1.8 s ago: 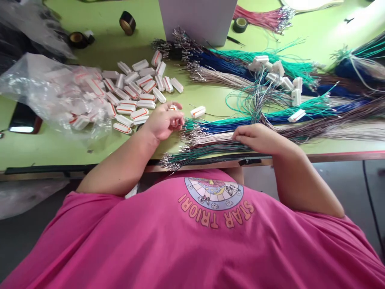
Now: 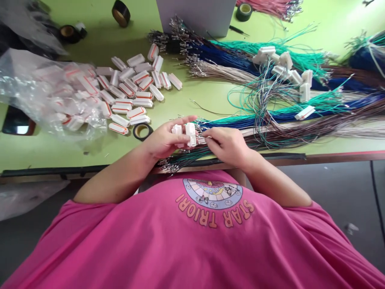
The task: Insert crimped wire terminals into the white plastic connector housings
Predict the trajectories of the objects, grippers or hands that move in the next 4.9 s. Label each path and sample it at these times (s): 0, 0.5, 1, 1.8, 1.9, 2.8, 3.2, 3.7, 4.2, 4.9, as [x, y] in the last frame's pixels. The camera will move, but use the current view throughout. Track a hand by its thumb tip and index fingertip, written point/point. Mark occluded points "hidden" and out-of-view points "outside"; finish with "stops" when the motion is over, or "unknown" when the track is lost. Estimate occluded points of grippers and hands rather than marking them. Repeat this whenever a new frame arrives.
left hand: [194, 138]/[196, 119] [195, 140]/[196, 125] [195, 139]/[196, 129] [196, 141]/[196, 128] [195, 141]/[195, 128] [194, 140]/[195, 127] [194, 143]/[194, 126] [194, 141]/[192, 128] [196, 140]/[194, 127] [194, 139]/[192, 123]
right hand: [208, 137]/[202, 139] [207, 140]/[208, 147] [204, 141]/[203, 146] [203, 144]/[202, 151] [204, 143]/[203, 150] [204, 141]/[203, 148] [202, 141]/[202, 148] [199, 143]/[198, 149] [198, 144]/[196, 147] [203, 139]/[201, 145]

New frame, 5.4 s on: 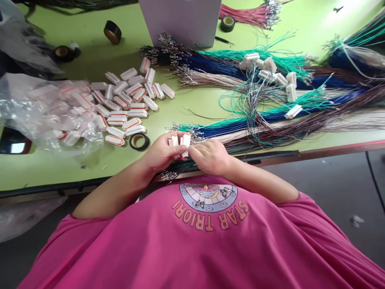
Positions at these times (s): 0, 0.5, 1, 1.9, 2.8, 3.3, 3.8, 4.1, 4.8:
white plastic connector housing: [186, 144] [166, 164] hidden hidden [155, 154] stops
white plastic connector housing: [174, 142] [156, 165] hidden hidden hidden hidden hidden hidden hidden
bundle of teal wires: [239, 122] [239, 122] [239, 122] [239, 122] [224, 120] [219, 118] [203, 117] [208, 112] [224, 115]
bundle of blue wires: [257, 123] [257, 123] [257, 123] [257, 123] [269, 119] [263, 117] [255, 117] [260, 116] [248, 117]
bundle of white wires: [235, 136] [218, 141] [216, 138] [203, 134] [213, 134] stops
left hand: [191, 148]/[188, 137] [166, 169]/[168, 156] [181, 151]/[178, 151] [170, 152]/[169, 156] [204, 129]/[202, 126] [181, 115]/[186, 117] [179, 104]/[186, 107] [201, 122]/[197, 124] [184, 125]/[182, 127]
right hand: [189, 153]/[191, 157] [227, 138]/[227, 141] [227, 134]/[229, 136] [216, 137]/[219, 140] [232, 124]/[230, 125] [228, 127]/[226, 127] [213, 127]/[209, 126] [213, 124]/[208, 124] [196, 124]/[195, 125]

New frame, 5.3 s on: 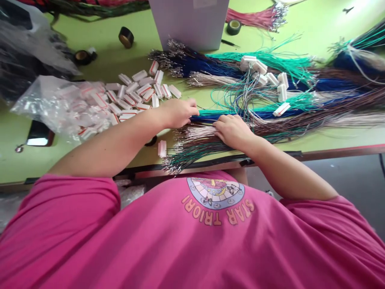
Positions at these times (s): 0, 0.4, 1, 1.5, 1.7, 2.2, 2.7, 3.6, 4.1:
bundle of white wires: [211, 131] [204, 129] [194, 128] [216, 128] [211, 129] [203, 126] [197, 128] [188, 125] [188, 125]
left hand: [189, 120]/[194, 118] [193, 131]/[193, 133] [178, 129]/[177, 133] [199, 129]/[197, 124] [195, 122]/[195, 117] [183, 129]/[182, 128] [184, 125]/[186, 126] [179, 138]/[179, 141] [161, 158]/[164, 155]
right hand: [215, 133]/[216, 130] [212, 128]/[213, 132] [198, 130]/[198, 132] [224, 134]/[219, 132] [220, 130]/[221, 130] [217, 126]/[219, 129] [215, 128]/[214, 129] [203, 138]/[203, 139] [205, 130]/[208, 131]

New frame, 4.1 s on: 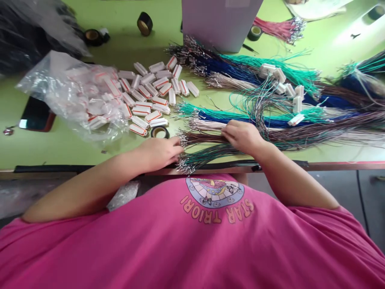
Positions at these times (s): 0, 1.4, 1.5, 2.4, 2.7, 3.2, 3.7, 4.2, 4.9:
white plastic connector housing: [181, 152] [181, 152] [181, 152] [181, 152] [181, 152] [181, 152] [182, 155] [183, 132] [191, 114]
white plastic connector housing: hidden hidden hidden hidden hidden hidden hidden [163, 124] [175, 108]
bundle of teal wires: [239, 116] [239, 116] [241, 118] [218, 114] [218, 114] [226, 118] [245, 118] stops
bundle of white wires: [218, 126] [226, 132] [230, 133] [231, 138] stops
bundle of brown wires: [286, 135] [292, 138] [293, 138] [286, 137] stops
left hand: [175, 156]/[177, 152] [197, 133]/[194, 138] [206, 126]/[203, 126] [194, 123]/[192, 128] [196, 124]/[190, 127] [201, 116]/[200, 111] [180, 158]/[175, 150] [183, 127]/[177, 115] [190, 114]/[192, 103]
right hand: [223, 132]/[223, 133] [216, 139]/[211, 139] [216, 139]/[213, 139] [219, 127]/[215, 127] [217, 127]/[215, 127] [230, 107]/[226, 108] [230, 104]/[224, 103] [219, 124]/[214, 126] [228, 128]/[220, 130]

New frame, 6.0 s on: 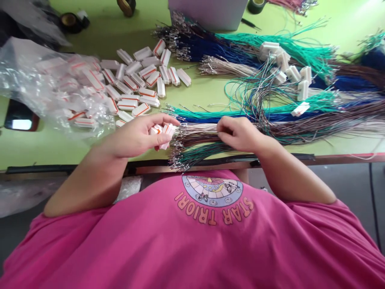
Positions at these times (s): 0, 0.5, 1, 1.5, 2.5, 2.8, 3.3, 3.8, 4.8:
white plastic connector housing: [168, 135] [187, 125] [187, 131] [188, 132] [182, 139] [182, 143] [180, 133] [186, 126] [187, 131]
white plastic connector housing: [156, 131] [176, 122] [177, 128] [177, 129] [176, 136] [175, 138] [172, 129] [175, 125] [179, 130]
left hand: [172, 139]/[179, 127] [193, 128]/[197, 113] [192, 135]/[197, 118] [192, 138]/[196, 120] [183, 143]/[188, 135] [183, 145]/[189, 137] [186, 137]/[189, 125] [192, 130]/[193, 115] [196, 135]/[193, 123]
right hand: [220, 133]/[217, 134] [196, 118]/[190, 126] [202, 138]/[201, 147] [204, 140]/[205, 144] [209, 124]/[209, 128] [209, 118]/[207, 122] [220, 119]/[212, 119] [202, 126]/[198, 132] [198, 126]/[199, 131]

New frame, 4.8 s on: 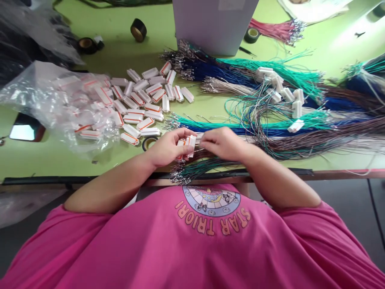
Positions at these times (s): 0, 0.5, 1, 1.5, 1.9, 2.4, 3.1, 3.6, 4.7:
white plastic connector housing: [190, 145] [189, 145] [189, 143] [189, 141] [191, 143] [188, 146] [188, 148] [190, 144] [202, 131]
right hand: [200, 140]/[200, 145] [205, 121]/[204, 122] [202, 131]/[196, 128] [205, 138]/[204, 143] [201, 146]/[198, 147] [212, 125]/[211, 129] [223, 117]/[217, 118] [201, 146]/[195, 150] [215, 131]/[223, 138]

